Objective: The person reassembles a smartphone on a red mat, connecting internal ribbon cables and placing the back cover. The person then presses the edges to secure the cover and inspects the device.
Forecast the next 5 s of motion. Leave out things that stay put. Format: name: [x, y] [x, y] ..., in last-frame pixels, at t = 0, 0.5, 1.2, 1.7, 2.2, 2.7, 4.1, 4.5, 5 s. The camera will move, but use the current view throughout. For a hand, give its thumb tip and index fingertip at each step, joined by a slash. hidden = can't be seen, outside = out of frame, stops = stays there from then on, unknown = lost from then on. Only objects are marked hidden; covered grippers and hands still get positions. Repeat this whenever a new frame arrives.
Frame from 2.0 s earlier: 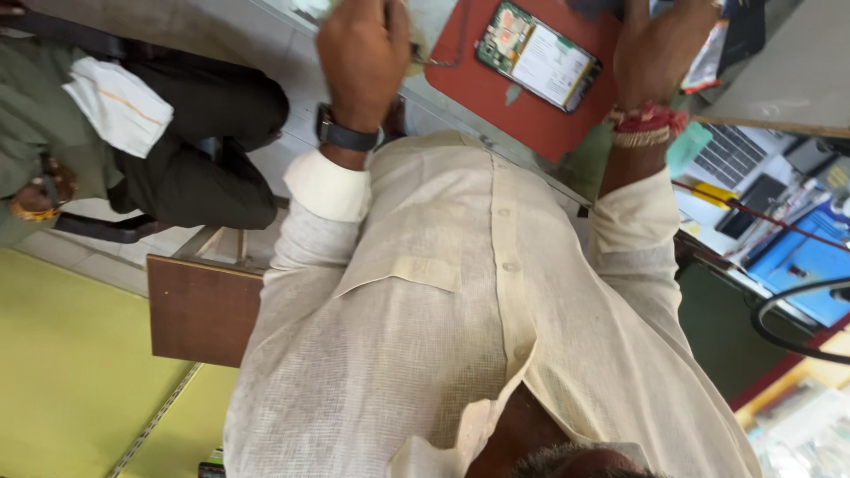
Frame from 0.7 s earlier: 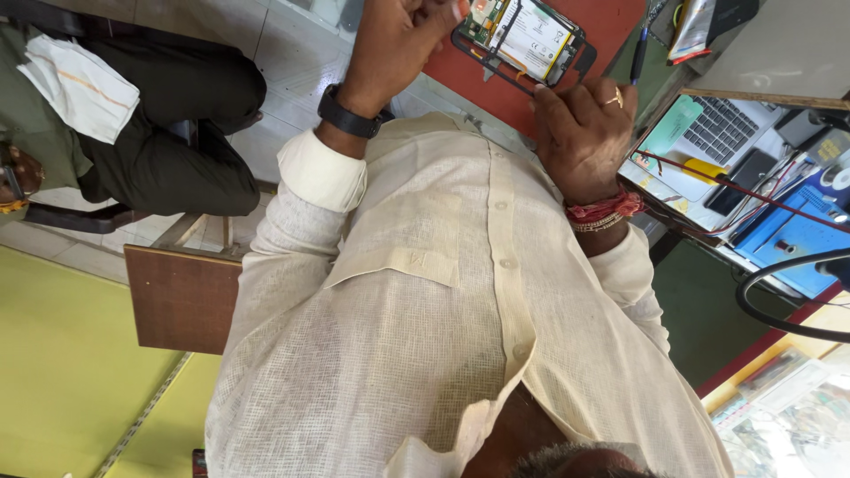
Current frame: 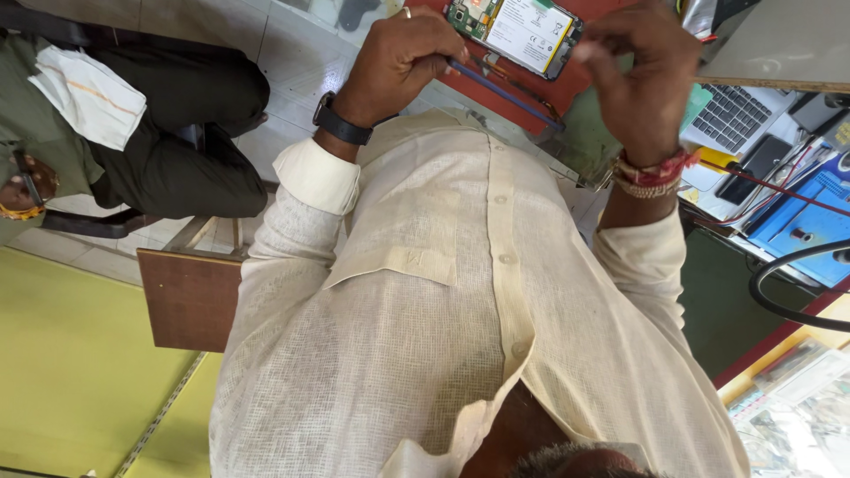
thin black phone frame: [505, 90] [492, 82] [499, 71] stops
opened smartphone with exposed battery: [515, 27] [511, 24] [500, 17] [507, 6] stops
right hand: [577, 50]/[591, 35] [499, 93]/[533, 59] [504, 39]/[510, 30] [506, 36]/[510, 22] [516, 36]/[512, 11] [512, 33]/[515, 3] [528, 32]/[504, 15] [526, 33]/[502, 17] [520, 27]/[507, 16]

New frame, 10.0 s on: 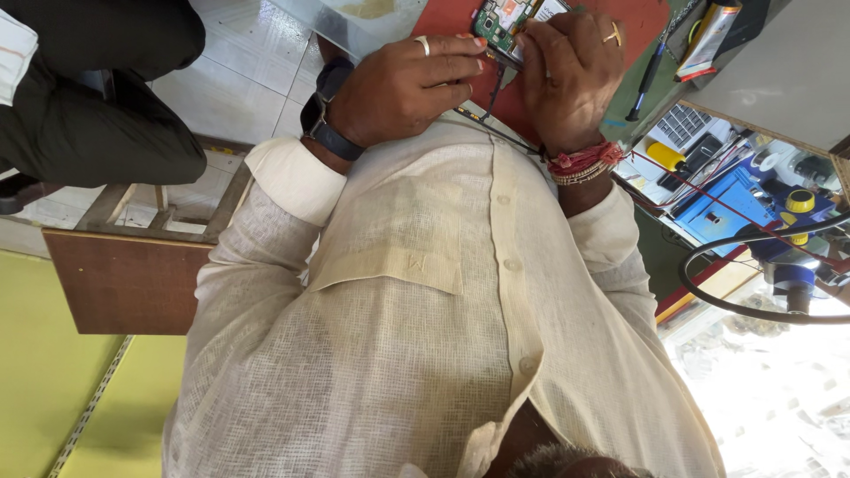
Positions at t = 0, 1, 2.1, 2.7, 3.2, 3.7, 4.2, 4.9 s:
opened smartphone with exposed battery: [529, 24] [523, 32] [525, 38] [522, 36] [524, 38] [535, 46] stops
left hand: [464, 94]/[465, 91] [466, 97]/[464, 94] [466, 100]/[458, 96] [463, 96]/[457, 96] [463, 96]/[455, 96] [463, 98]/[460, 96] [460, 89]/[459, 87] [444, 119]/[469, 82]
right hand: [525, 37]/[530, 25] [523, 30]/[530, 21] [538, 23]/[540, 28] [535, 18]/[538, 24] [531, 21]/[538, 12] [536, 17]/[549, 7] [531, 12]/outside [526, 13]/[541, 3]

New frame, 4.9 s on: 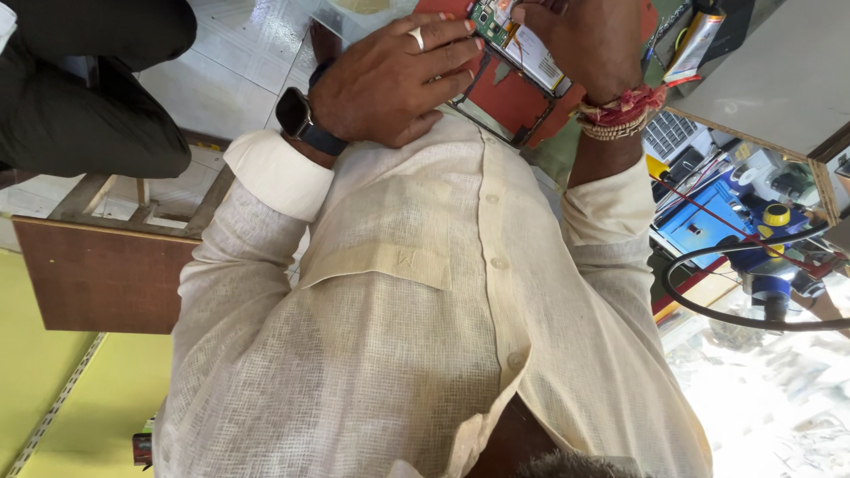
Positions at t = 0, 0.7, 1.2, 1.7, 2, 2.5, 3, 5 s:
thin black phone frame: [499, 92] [534, 91] stops
opened smartphone with exposed battery: [529, 42] [527, 42] [527, 21] [521, 19] [525, 21] [525, 19] [536, 31] [539, 19]
left hand: [441, 115]/[466, 78] [484, 113]/[494, 56] [487, 117]/[497, 57] [484, 119]/[494, 55] [473, 94]/[486, 50] [445, 102]/[462, 61] [436, 105]/[459, 58] [460, 84]/[470, 33]

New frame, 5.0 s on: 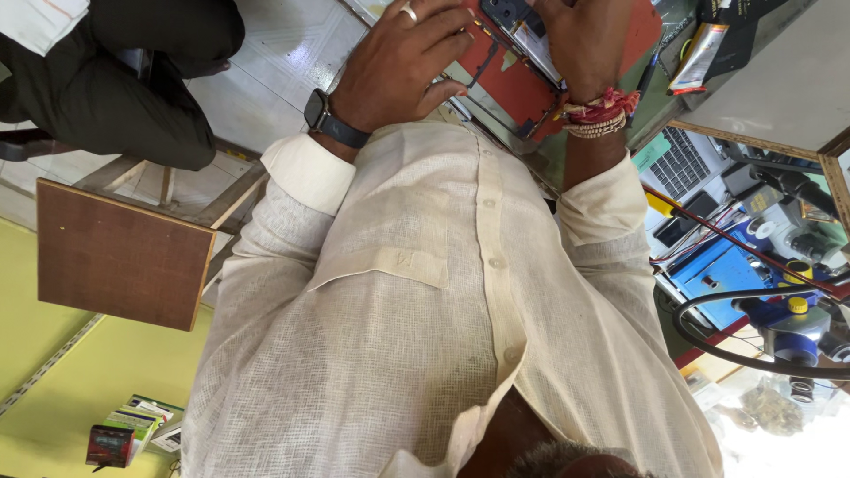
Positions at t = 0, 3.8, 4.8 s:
opened smartphone with exposed battery: [534, 37] [554, 51] [531, 46]
small black cover plate: [510, 12] [545, 16] [522, 30]
left hand: [454, 93]/[462, 44] [523, 86]/[536, 7] unknown
right hand: outside outside [567, 58]/[553, 20]

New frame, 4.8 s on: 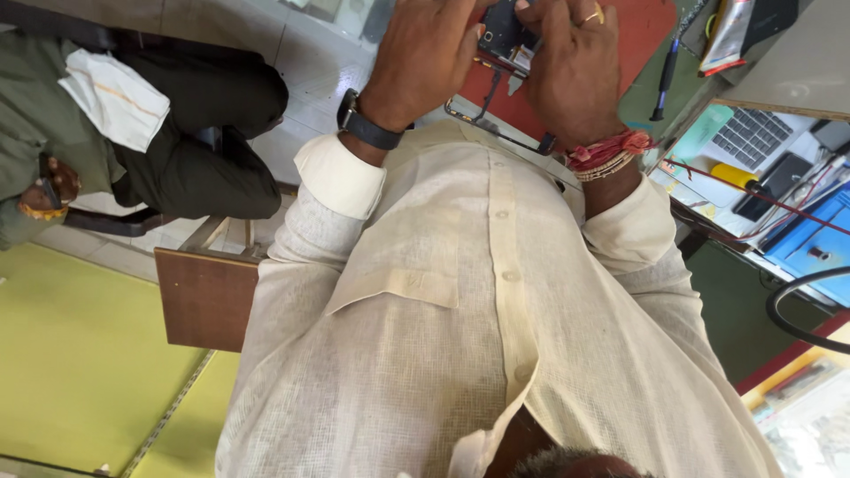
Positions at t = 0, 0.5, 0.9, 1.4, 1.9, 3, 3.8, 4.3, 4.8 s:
opened smartphone with exposed battery: [523, 37] [517, 33] [525, 36] [534, 29] [519, 32] [572, 54] [583, 58] [593, 65] [598, 66]
small black cover plate: [502, 27] [496, 23] [511, 23] [521, 24] [503, 26] [551, 42] [563, 48] [566, 50] [574, 50]
right hand: [558, 44]/[531, 10] [551, 44]/[519, 2] [547, 24]/[541, 3] [551, 53]/[522, 3] [537, 43]/[522, 9] [574, 82]/[543, 54] [591, 58]/[595, 30] [594, 61]/[599, 38] [601, 46]/[616, 48]

